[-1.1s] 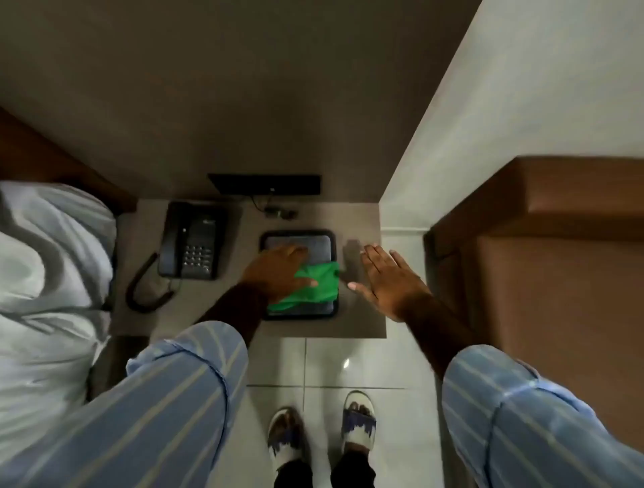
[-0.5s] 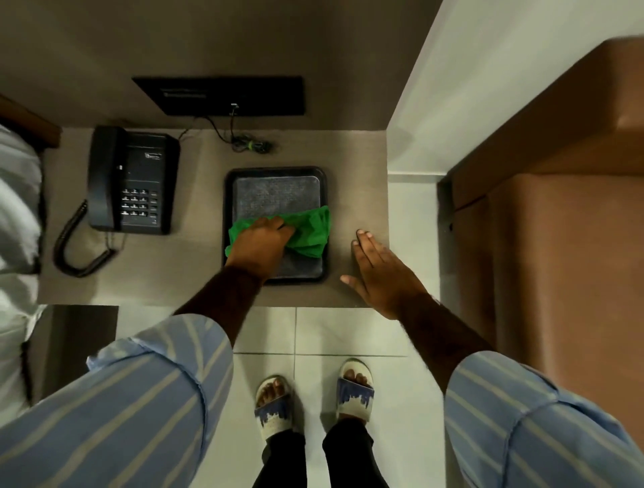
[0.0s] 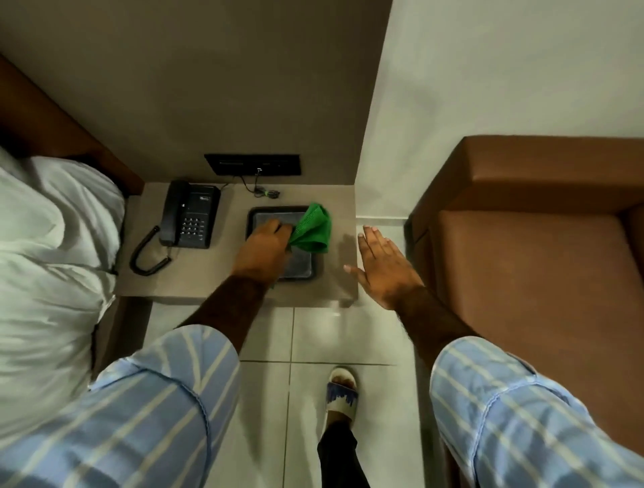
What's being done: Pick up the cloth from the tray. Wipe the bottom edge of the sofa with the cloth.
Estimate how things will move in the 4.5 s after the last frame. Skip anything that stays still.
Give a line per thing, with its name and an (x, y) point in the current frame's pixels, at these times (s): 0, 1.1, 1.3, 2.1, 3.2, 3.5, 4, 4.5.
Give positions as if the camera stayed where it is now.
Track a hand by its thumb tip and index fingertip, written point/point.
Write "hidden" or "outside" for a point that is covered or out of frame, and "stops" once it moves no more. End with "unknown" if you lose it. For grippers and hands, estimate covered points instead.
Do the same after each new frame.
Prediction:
green cloth: (307, 231) (403, 480) (410, 471) (432, 471) outside (434, 485) (431, 479) (428, 465)
left hand: (289, 247)/(288, 229) outside/(396, 485) (411, 479)/(406, 472) (438, 482)/(436, 475) outside outside outside/(440, 487) (435, 477)/(433, 472)
right hand: (345, 262)/(362, 231) (473, 485)/(494, 439) (476, 470)/(496, 440) (473, 463)/(495, 437) stops

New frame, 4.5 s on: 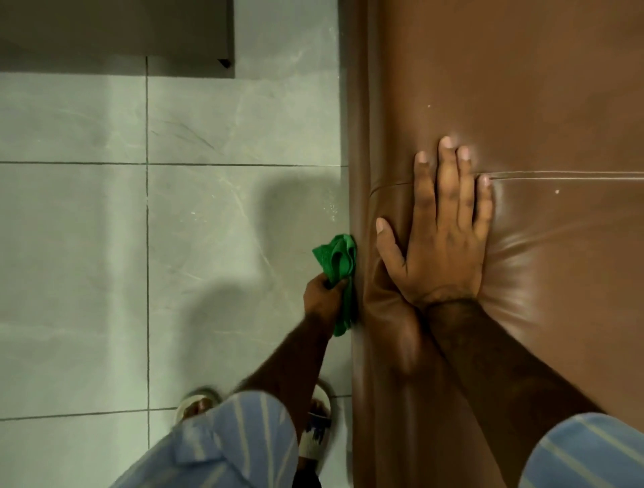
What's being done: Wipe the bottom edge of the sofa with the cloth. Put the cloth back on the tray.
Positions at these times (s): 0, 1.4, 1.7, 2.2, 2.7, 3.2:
green cloth: (340, 272) (343, 208) (347, 328) (347, 333) (217, 131) hidden
left hand: (346, 282)/(346, 280) (350, 228)/(348, 219) (342, 360)/(351, 346) (347, 364)/(353, 351) (197, 176)/(198, 164) unknown
right hand: (387, 213)/(436, 150) (387, 211)/(436, 149) (388, 212)/(435, 150) (387, 212)/(435, 149) (319, 96)/(404, 72) unknown

